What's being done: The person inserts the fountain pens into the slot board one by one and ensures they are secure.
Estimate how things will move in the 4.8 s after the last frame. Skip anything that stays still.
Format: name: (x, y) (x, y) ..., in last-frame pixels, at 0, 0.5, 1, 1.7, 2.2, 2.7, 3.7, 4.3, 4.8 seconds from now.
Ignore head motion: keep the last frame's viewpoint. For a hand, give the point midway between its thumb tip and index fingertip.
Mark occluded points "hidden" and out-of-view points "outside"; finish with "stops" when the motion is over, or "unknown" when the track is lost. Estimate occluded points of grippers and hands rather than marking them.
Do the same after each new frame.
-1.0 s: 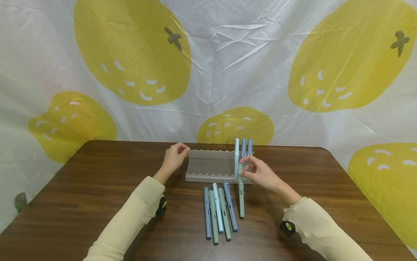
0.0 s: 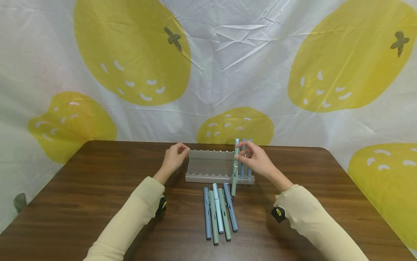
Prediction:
green fountain pen: (235, 173) (235, 165) (234, 158) (234, 155) (233, 157) stops
right hand: (236, 151) (236, 145) (236, 140) (237, 139) (236, 143) (233, 144) stops

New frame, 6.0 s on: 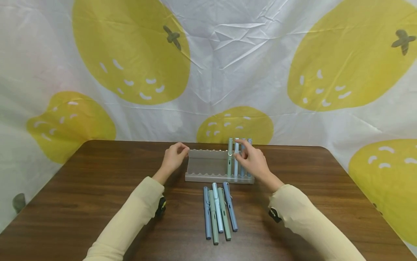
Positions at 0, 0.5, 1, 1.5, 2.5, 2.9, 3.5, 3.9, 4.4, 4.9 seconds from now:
blue fountain pen: (230, 207) (230, 207) (230, 207) (230, 207) (230, 207) (234, 208) (236, 210) (237, 211) (240, 212) (239, 202)
right hand: (235, 146) (234, 157) (233, 167) (232, 174) (228, 183) (230, 184) (227, 188) (228, 189) (229, 189) (230, 177)

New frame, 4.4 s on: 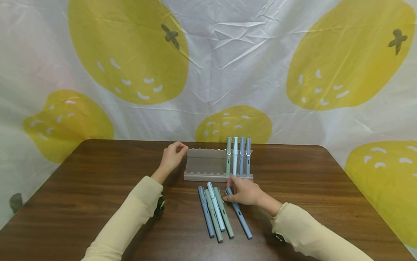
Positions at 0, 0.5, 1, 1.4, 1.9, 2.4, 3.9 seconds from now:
blue fountain pen: (238, 212) (238, 203) (235, 187) (234, 178) (231, 169) (229, 161) (224, 155)
right hand: (228, 189) (229, 178) (232, 163) (232, 154) (231, 148) (230, 142) (226, 138)

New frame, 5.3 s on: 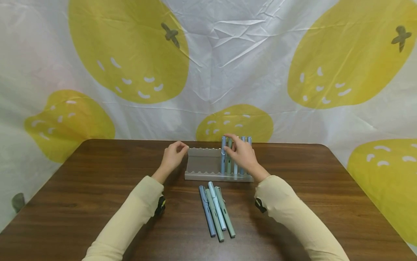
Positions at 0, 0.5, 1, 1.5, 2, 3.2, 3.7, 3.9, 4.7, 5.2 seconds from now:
green fountain pen: (225, 212) (225, 212) (225, 212) (225, 212) (225, 212) (225, 212) (227, 214) (231, 214) (234, 214) (235, 210)
right hand: (225, 140) (224, 140) (225, 139) (229, 143) (229, 154) (222, 184) (220, 190) (222, 190) (221, 193) (223, 188)

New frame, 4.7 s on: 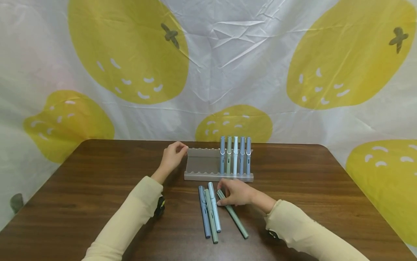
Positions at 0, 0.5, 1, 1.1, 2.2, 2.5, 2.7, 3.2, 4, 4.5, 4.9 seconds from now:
green fountain pen: (233, 214) (235, 210) (234, 203) (233, 200) (225, 178) (224, 172) (224, 168) (221, 158) (218, 154) stops
right hand: (220, 193) (222, 188) (224, 178) (224, 176) (223, 155) (223, 151) (223, 148) (222, 139) (221, 136) (218, 140) (218, 141)

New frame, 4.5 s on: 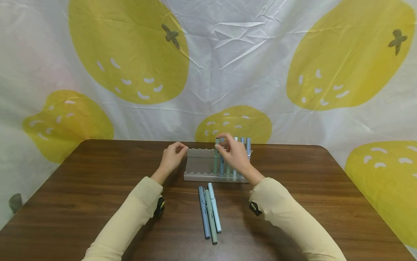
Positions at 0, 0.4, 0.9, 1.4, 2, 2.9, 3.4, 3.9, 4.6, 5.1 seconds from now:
right hand: (218, 141) (218, 141) (218, 142) (218, 142) (217, 141) (221, 154) (221, 169) (217, 179) (212, 186) (212, 190)

